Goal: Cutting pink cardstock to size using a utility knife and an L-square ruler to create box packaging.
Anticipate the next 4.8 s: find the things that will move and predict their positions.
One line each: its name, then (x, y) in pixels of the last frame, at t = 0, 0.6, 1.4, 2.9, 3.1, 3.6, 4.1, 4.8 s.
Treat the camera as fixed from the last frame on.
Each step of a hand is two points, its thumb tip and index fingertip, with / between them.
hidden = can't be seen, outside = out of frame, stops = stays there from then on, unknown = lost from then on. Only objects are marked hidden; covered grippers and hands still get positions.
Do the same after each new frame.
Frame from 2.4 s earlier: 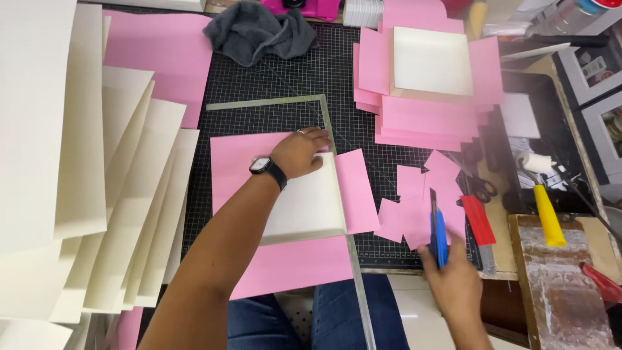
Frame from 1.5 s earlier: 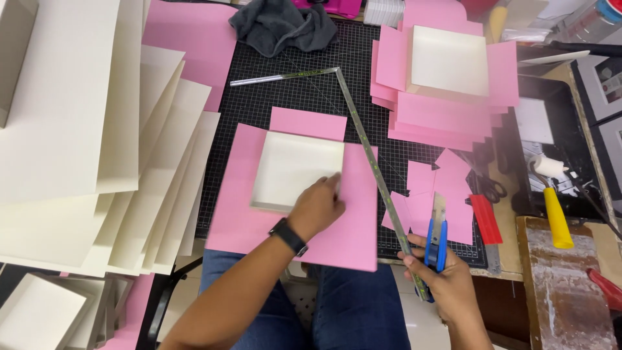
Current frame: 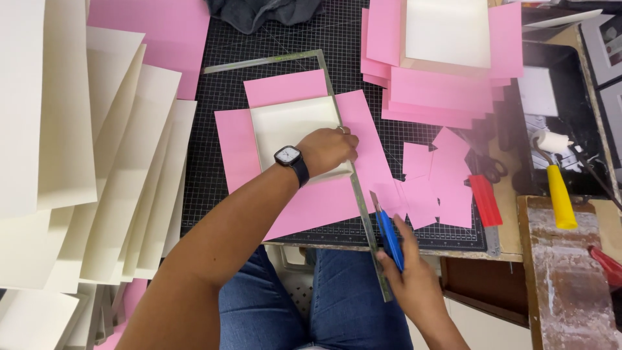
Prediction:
blue utility knife: (389, 236) (387, 243) (387, 234) (371, 241) (395, 257) (416, 245) (426, 230) (330, 257)
metal L-square ruler: (351, 167) (351, 168) (351, 166) (352, 168) (353, 168) (357, 164) (353, 162) (291, 178)
white box tray on notched pink cardstock: (299, 138) (299, 138) (299, 138) (299, 138) (299, 138) (298, 141) (316, 155) (326, 143)
left hand: (339, 151)/(344, 162) (338, 150)/(345, 161) (338, 150)/(343, 161) (342, 152)/(348, 160) (343, 153)/(348, 160) (308, 198)/(313, 179) (307, 202)/(310, 199) (280, 183)/(276, 158)
right hand: (381, 255)/(397, 217) (369, 263)/(389, 249) (378, 250)/(397, 225) (377, 268)/(372, 230) (385, 275)/(406, 232) (399, 272)/(398, 247) (400, 264)/(392, 232) (308, 286)/(314, 262)

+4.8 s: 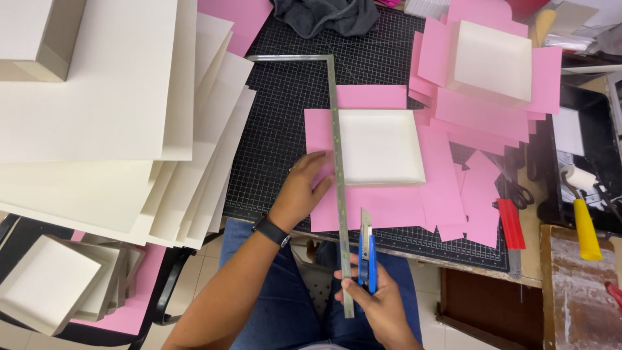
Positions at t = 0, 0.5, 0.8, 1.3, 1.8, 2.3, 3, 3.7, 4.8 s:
blue utility knife: (367, 255) (363, 256) (363, 257) (352, 221) (347, 223) (346, 235) (366, 262) (484, 250) (450, 245)
metal L-square ruler: (339, 175) (337, 178) (336, 176) (336, 176) (336, 175) (335, 173) (334, 184) (427, 172) (408, 174)
white box tray on notched pink cardstock: (379, 147) (379, 147) (379, 147) (379, 147) (379, 147) (379, 147) (379, 148) (335, 148) (327, 135)
left hand: (331, 178)/(329, 154) (333, 190)/(333, 159) (334, 194)/(332, 160) (333, 195)/(333, 161) (332, 195)/(332, 162) (334, 194)/(333, 162) (325, 180)/(329, 153) (350, 194)/(369, 168) (371, 161)/(368, 131)
right hand: (344, 278)/(349, 257) (343, 278)/(347, 258) (347, 276)/(352, 258) (346, 245)/(357, 215) (341, 246)/(351, 214) (344, 261)/(353, 224) (339, 296)/(353, 274) (444, 268)/(451, 235) (425, 263)/(423, 236)

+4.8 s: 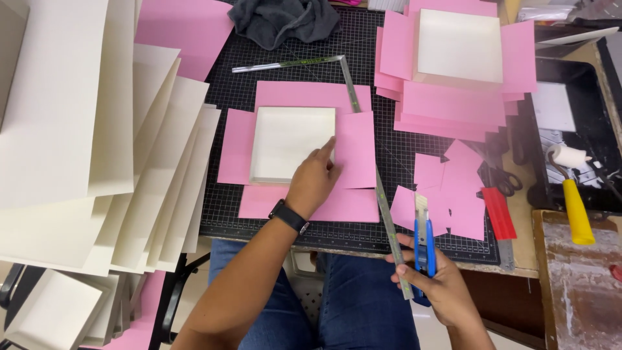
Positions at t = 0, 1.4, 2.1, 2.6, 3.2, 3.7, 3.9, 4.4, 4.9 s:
blue utility knife: (424, 245) (370, 263) (372, 233) (359, 221) (352, 217) (371, 258) (379, 239) (395, 283) (388, 283)
metal L-square ruler: (375, 175) (346, 184) (345, 185) (344, 184) (344, 182) (344, 183) (344, 182) (357, 201) (360, 200)
white box tray on notched pink cardstock: (294, 145) (299, 146) (299, 146) (299, 146) (299, 146) (299, 146) (299, 146) (309, 169) (312, 177)
small pink cardstock offcut: hidden hidden hidden hidden hidden (366, 200) (371, 199) (408, 203) (408, 203)
left hand: (338, 166)/(332, 136) (346, 208)/(347, 195) (345, 209)/(341, 198) (343, 209)/(340, 199) (345, 208)/(342, 198) (345, 210)/(339, 201) (346, 210)/(341, 200) (358, 231)/(355, 223) (339, 138)/(346, 125)
right hand: (398, 266)/(397, 237) (352, 283)/(356, 255) (364, 251)/(379, 218) (351, 238)/(362, 208) (350, 238)/(356, 208) (365, 278)/(375, 242) (372, 257)/(384, 224) (363, 295)/(369, 283) (368, 295)/(372, 274)

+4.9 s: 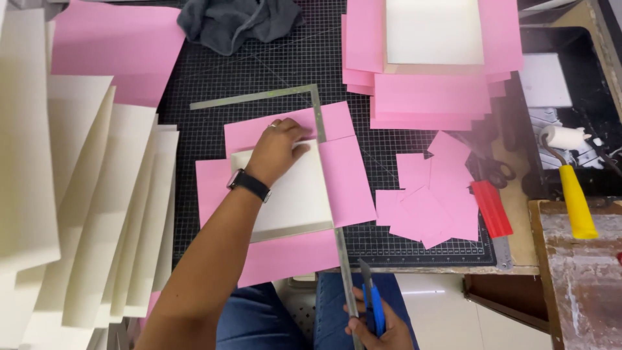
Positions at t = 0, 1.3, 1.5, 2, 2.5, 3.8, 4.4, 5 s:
blue utility knife: (372, 301) (373, 302) (374, 299) (389, 173) (348, 147) (349, 182) (392, 191) (397, 281)
metal L-square ruler: (334, 214) (334, 205) (333, 202) (336, 208) (336, 208) (337, 210) (338, 209) (348, 214)
small pink cardstock offcut: hidden hidden hidden hidden hidden (335, 121) (377, 152) (394, 164)
left hand: (306, 148)/(312, 133) (307, 147)/(318, 133) (307, 147)/(318, 133) (307, 148)/(316, 137) (308, 147)/(317, 137) (309, 147)/(318, 139) (310, 147)/(317, 137) (290, 241)/(298, 235)
right hand: (351, 318)/(356, 291) (358, 315)/(360, 288) (354, 318)/(362, 285) (374, 192)/(378, 183) (335, 169)/(348, 133) (349, 199)/(340, 159) (390, 211)/(398, 176) (372, 305)/(384, 294)

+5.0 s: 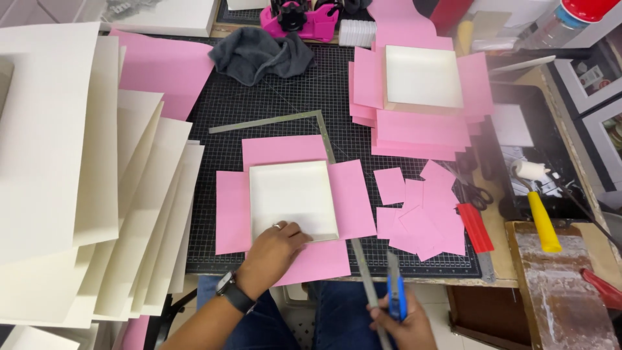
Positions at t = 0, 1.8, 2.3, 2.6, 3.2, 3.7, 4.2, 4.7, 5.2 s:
blue utility knife: (396, 290) hidden hidden hidden (419, 274) (431, 253) (395, 289) (391, 283) (389, 272)
metal L-square ruler: (351, 227) hidden hidden hidden (369, 217) (372, 200) (351, 216) (352, 215) (352, 211)
white box tray on notched pink cardstock: (293, 202) (428, 71) stops
white box tray on uncut pink cardstock: (163, 70) (146, 69) (196, 118) (228, 149) (296, 214) (297, 206) (302, 189) stops
left hand: (303, 246)/(310, 241) (189, 71)/(178, 44) unknown

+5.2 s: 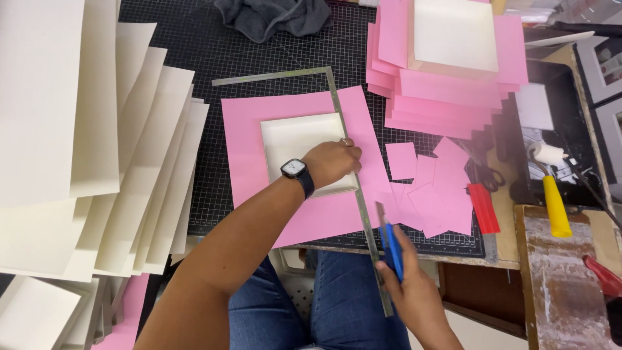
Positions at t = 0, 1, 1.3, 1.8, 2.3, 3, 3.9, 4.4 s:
blue utility knife: (392, 246) (362, 223) (362, 220) (402, 268) (433, 249) (334, 239) (331, 246) (312, 224)
metal L-square ruler: (357, 183) (355, 177) (355, 179) (356, 186) (373, 182) (290, 174) (296, 175) (297, 173)
white box tray on uncut pink cardstock: (307, 156) (307, 156) (307, 156) (307, 156) (299, 165) (337, 138) stops
left hand: (342, 165)/(349, 173) (344, 163)/(351, 172) (345, 163)/(349, 171) (346, 163)/(354, 171) (261, 190)/(249, 155) (280, 157)/(281, 141) (296, 187)/(293, 154) (295, 187)/(293, 155)
right hand: (380, 265)/(397, 227) (358, 245)/(366, 213) (362, 248)/(366, 214) (382, 289)/(404, 259) (406, 279)/(401, 243) (308, 267)/(315, 236) (314, 266)/(325, 246) (305, 242)/(314, 211)

